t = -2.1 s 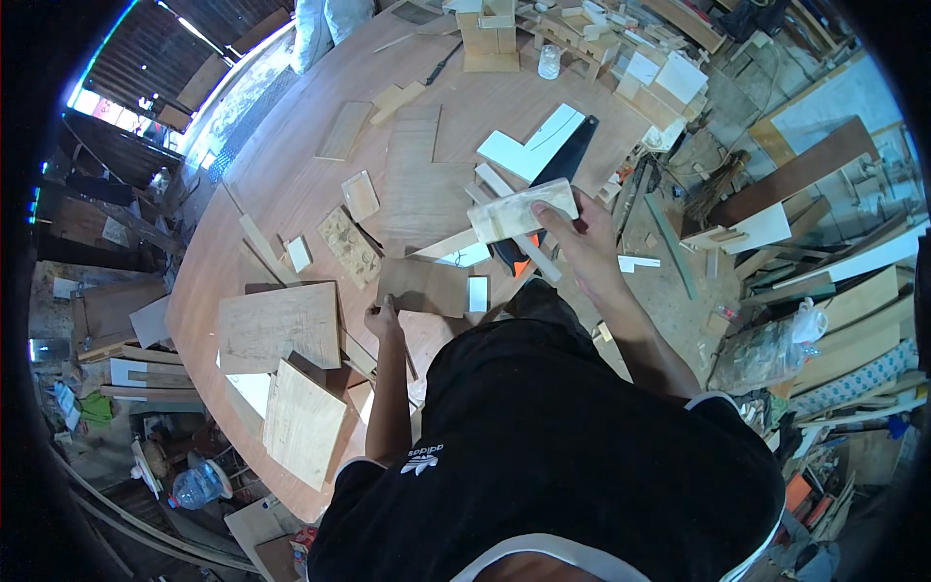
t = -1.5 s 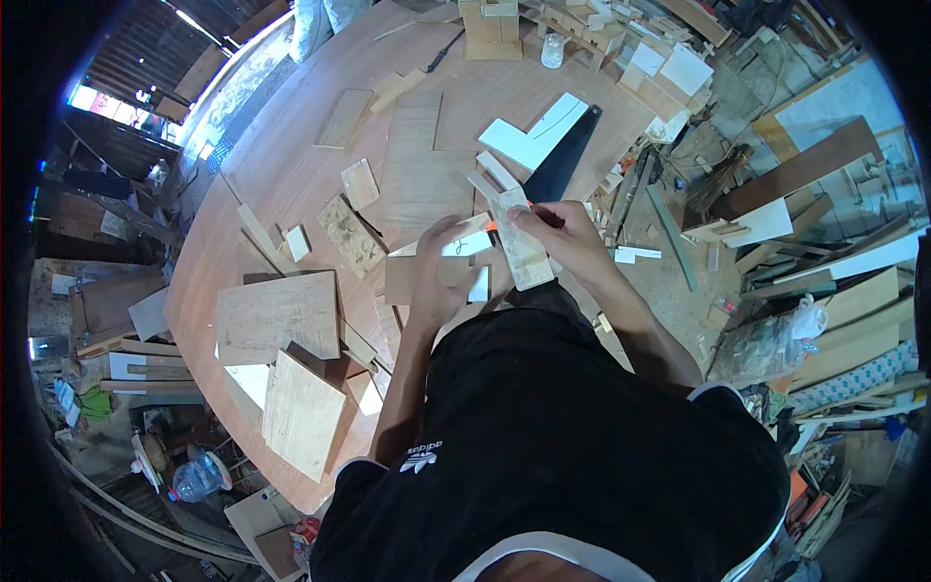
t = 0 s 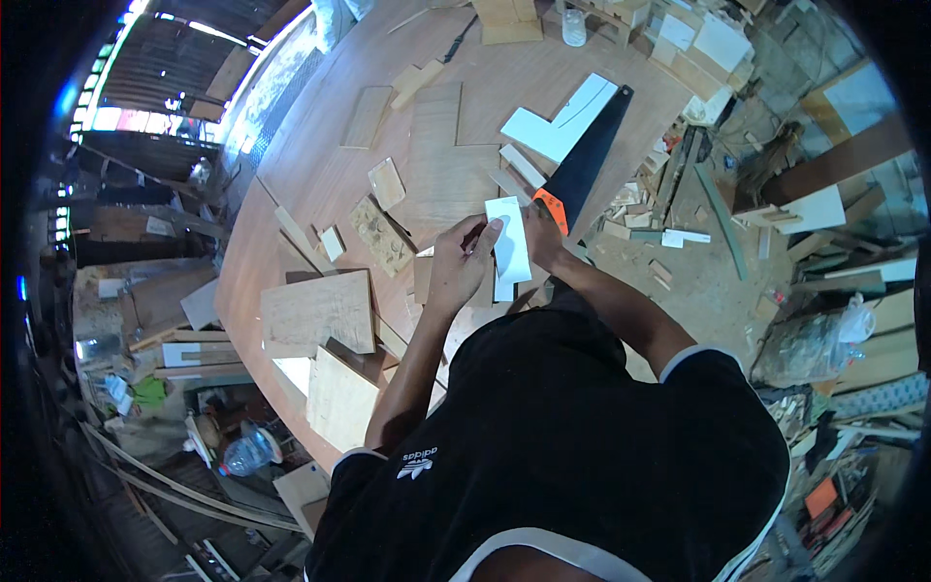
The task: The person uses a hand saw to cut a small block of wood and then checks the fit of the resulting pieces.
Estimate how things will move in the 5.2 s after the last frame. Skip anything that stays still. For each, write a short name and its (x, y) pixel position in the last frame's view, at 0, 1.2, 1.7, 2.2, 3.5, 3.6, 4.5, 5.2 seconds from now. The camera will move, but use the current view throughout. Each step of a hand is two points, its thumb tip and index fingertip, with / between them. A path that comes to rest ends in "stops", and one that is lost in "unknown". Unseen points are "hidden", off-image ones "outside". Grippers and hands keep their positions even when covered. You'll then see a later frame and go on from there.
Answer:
small white-faced wood block: (508, 240) (504, 276) (529, 252) (558, 215) (630, 158) (631, 159) (635, 163) (630, 167)
hand saw with orange and black handle: (573, 178) (573, 178) (576, 180) (634, 212) (680, 142) (677, 144) (679, 142) (742, 82)
metal ruler: (512, 188) (536, 207) (473, 160) (473, 160) (473, 160) (473, 160) (473, 160) hidden
dark red pen: (473, 240) (474, 273) (494, 256) (533, 208) hidden hidden hidden hidden
left hand: (499, 225)/(497, 222) (493, 262)/(495, 272) (515, 241)/(518, 245) (553, 202)/(551, 205) (612, 175)/(642, 141) (611, 177)/(643, 141) (652, 142)/(650, 139) (649, 144)/(642, 142)
right hand: (520, 237)/(527, 214) (585, 245)/(593, 226) (530, 240)/(530, 225) (601, 273)/(619, 250) (618, 178)/(620, 185) (618, 180)/(622, 188) (625, 175)/(628, 190) (684, 136)/(684, 143)

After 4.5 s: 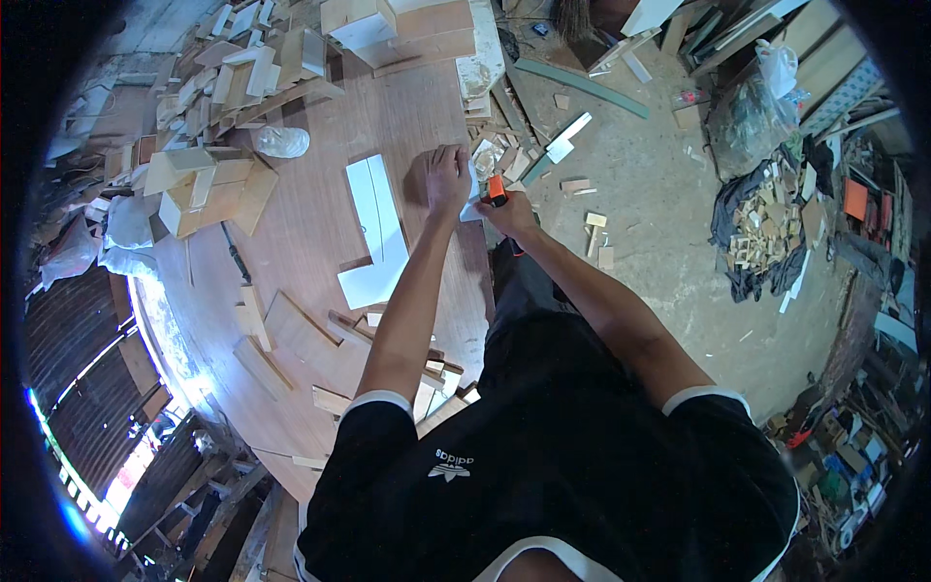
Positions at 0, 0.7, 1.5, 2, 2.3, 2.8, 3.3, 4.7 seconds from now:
hand saw with orange and black handle: (496, 189) (514, 152) (475, 134) stops
right hand: (474, 206)/(490, 209) (493, 162)/(501, 167) (451, 123)/(461, 122) (455, 122)/(464, 120) (454, 125)/(463, 126) (455, 127)/(461, 126) (453, 124)/(460, 125) (456, 119)/(464, 115)

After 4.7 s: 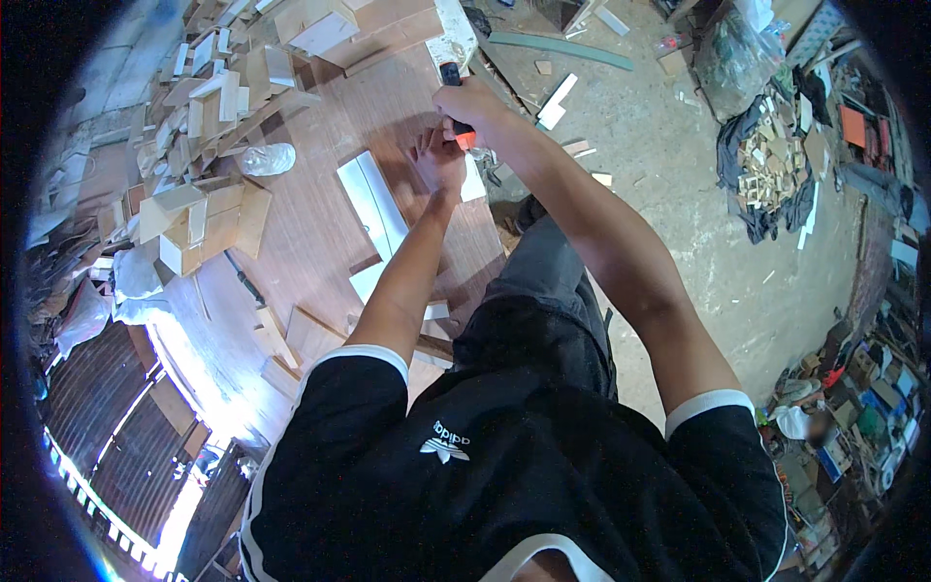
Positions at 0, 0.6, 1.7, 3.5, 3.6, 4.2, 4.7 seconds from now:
right hand: (433, 103)/(440, 98) (438, 117)/(445, 116) stops

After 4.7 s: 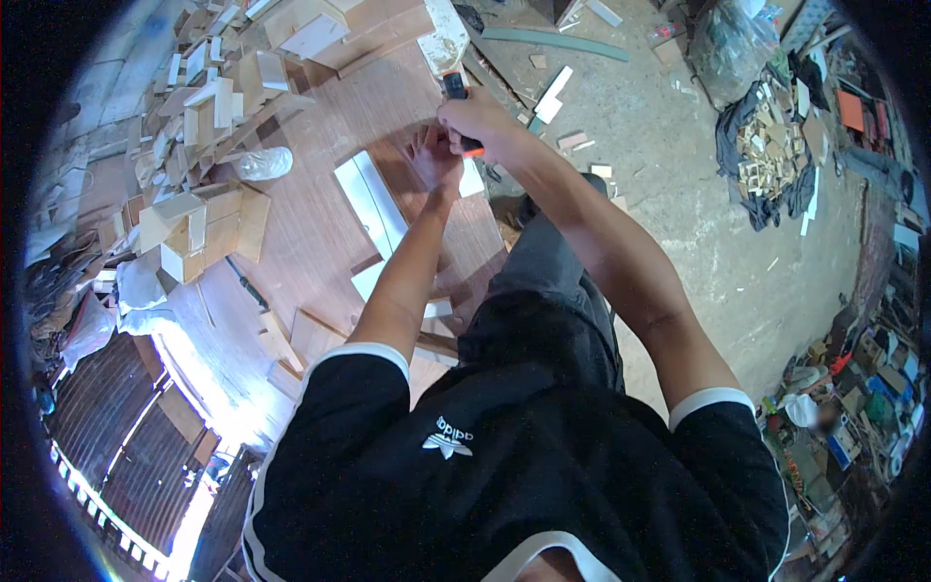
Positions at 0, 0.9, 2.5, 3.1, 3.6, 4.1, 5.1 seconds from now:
small white-faced wood block: (470, 178) (475, 177) (452, 184) (480, 175) (494, 172) (471, 179) (477, 178)
hand saw with orange and black handle: (463, 119) (469, 119) (438, 128) (469, 121) (490, 117) (460, 120) (467, 126)
left hand: (463, 131)/(452, 133) (463, 131)/(453, 132) (421, 149)/(410, 147) (468, 132)/(457, 126) (474, 137)/(461, 133) (460, 129)/(445, 129) (473, 129)/(457, 122)
right hand: (445, 114)/(451, 109) (445, 113)/(452, 108) (394, 126)/(400, 124) (447, 117)/(452, 115) (446, 117)/(453, 117) (435, 114)/(444, 110) (451, 117)/(455, 118)

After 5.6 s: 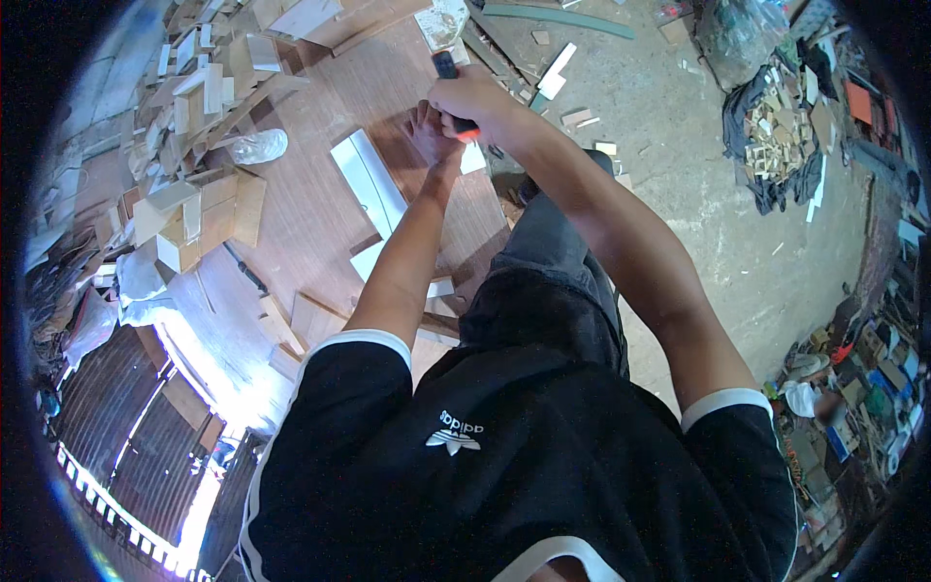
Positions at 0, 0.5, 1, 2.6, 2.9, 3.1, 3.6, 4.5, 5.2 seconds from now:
hand saw with orange and black handle: (455, 100) (465, 81) (525, 108) (459, 92) (444, 106) (473, 97) (453, 106) (459, 101) (462, 109)
left hand: (456, 121)/(439, 112) (441, 102)/(435, 103) (432, 101)/(429, 105) (458, 113)/(443, 106) (448, 120)/(430, 115) (460, 114)/(444, 110) (450, 118)/(435, 116) unknown
right hand: (421, 97)/(427, 98) (435, 66)/(441, 72) (494, 104)/(500, 102) (427, 93)/(430, 103) (417, 105)/(420, 110) (441, 93)/(447, 93) (429, 105)/(434, 105) (440, 97)/(442, 100) (437, 105)/(440, 108)

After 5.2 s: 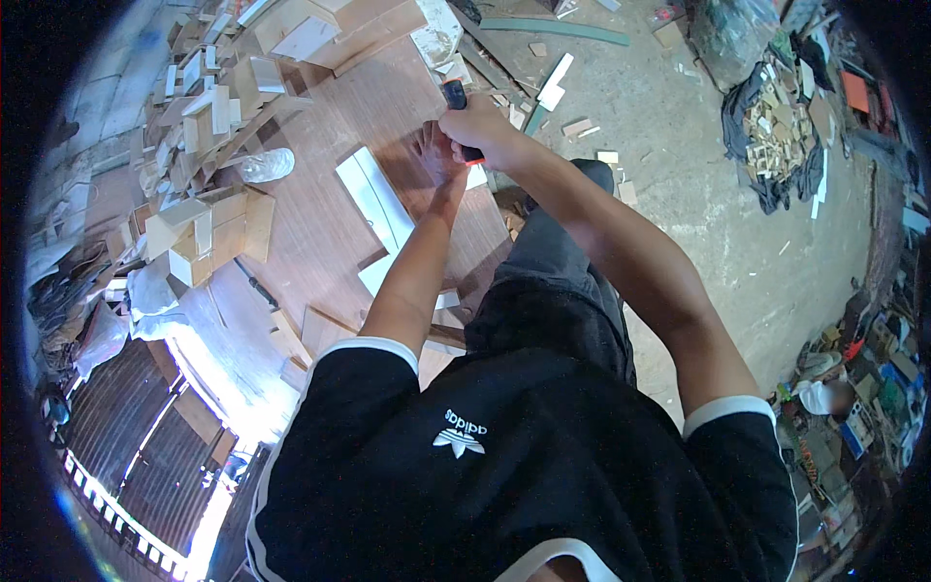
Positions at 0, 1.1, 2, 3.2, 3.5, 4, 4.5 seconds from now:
left hand: (456, 136)/(442, 129) (462, 125)/(447, 116) (462, 118)/(443, 109) unknown

